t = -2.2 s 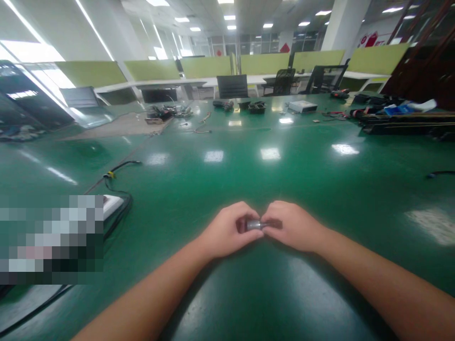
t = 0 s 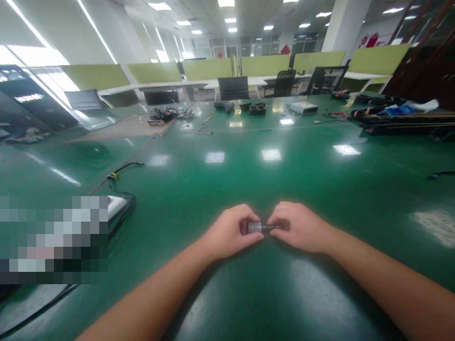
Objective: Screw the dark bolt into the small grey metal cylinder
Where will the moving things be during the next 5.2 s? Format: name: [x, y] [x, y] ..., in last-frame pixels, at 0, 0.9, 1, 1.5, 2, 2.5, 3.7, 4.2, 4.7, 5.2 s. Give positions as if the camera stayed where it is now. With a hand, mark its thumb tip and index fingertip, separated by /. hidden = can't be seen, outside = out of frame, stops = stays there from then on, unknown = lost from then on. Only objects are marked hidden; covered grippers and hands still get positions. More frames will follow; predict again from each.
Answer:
right hand: [274, 232]/[270, 231] [277, 231]/[274, 230] [278, 231]/[275, 231] [282, 231]/[279, 231] [289, 231]/[286, 229] [266, 232]/[265, 230] [268, 234]/[267, 232] stops

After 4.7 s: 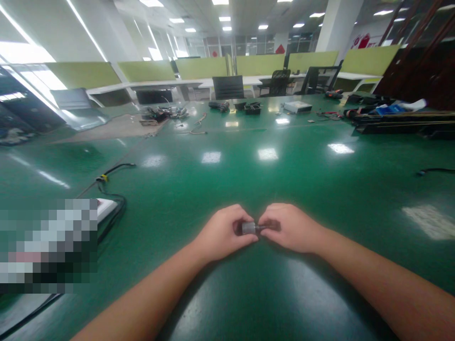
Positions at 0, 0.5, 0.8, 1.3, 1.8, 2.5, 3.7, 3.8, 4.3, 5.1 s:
right hand: [263, 232]/[262, 231] [264, 233]/[263, 231] [265, 233]/[264, 231] [267, 232]/[265, 230] [270, 232]/[268, 230] [275, 231]/[272, 228] [260, 232]/[259, 231] stops

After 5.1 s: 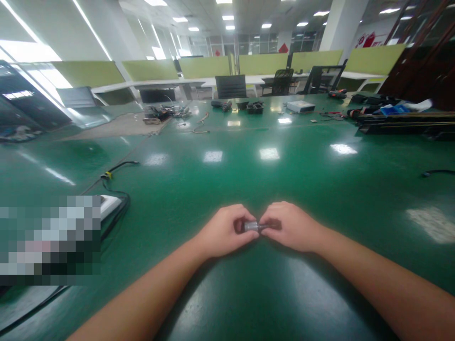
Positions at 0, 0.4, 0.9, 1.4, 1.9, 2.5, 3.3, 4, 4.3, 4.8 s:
right hand: [264, 232]/[262, 230] [266, 231]/[264, 230] [267, 231]/[267, 229] [269, 231]/[268, 229] [274, 231]/[271, 228] [285, 230]/[282, 227] [263, 235]/[262, 233] [264, 235]/[263, 233] stops

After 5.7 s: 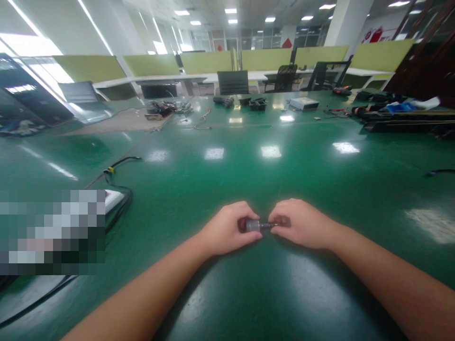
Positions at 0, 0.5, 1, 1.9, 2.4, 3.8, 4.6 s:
right hand: [274, 231]/[273, 228] [279, 231]/[277, 228] [287, 228]/[284, 225] [264, 230]/[263, 227] [266, 230]/[263, 228] [270, 230]/[268, 229] [277, 230]/[274, 228]

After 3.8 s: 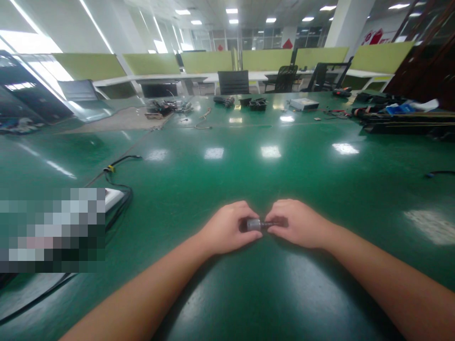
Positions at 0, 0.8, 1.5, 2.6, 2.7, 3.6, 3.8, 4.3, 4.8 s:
right hand: [271, 229]/[268, 228] [277, 229]/[274, 228] [289, 227]/[286, 225] [266, 231]/[264, 229] [266, 231]/[263, 229] [268, 232]/[266, 230] [270, 232]/[269, 230] [275, 231]/[273, 230] [279, 232]/[276, 230]

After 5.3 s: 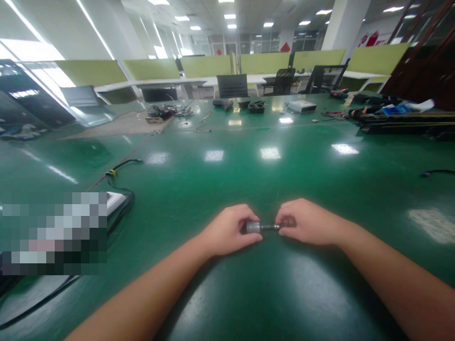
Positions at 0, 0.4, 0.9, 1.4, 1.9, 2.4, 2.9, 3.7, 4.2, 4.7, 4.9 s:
right hand: [282, 232]/[279, 230] [288, 230]/[284, 229] [273, 232]/[271, 231] [264, 231]/[263, 230] [264, 231]/[262, 230] [264, 233]/[260, 228] [265, 232]/[262, 229] [267, 231]/[265, 230] [269, 232]/[267, 231] [273, 232]/[270, 230] [274, 232]/[271, 230]

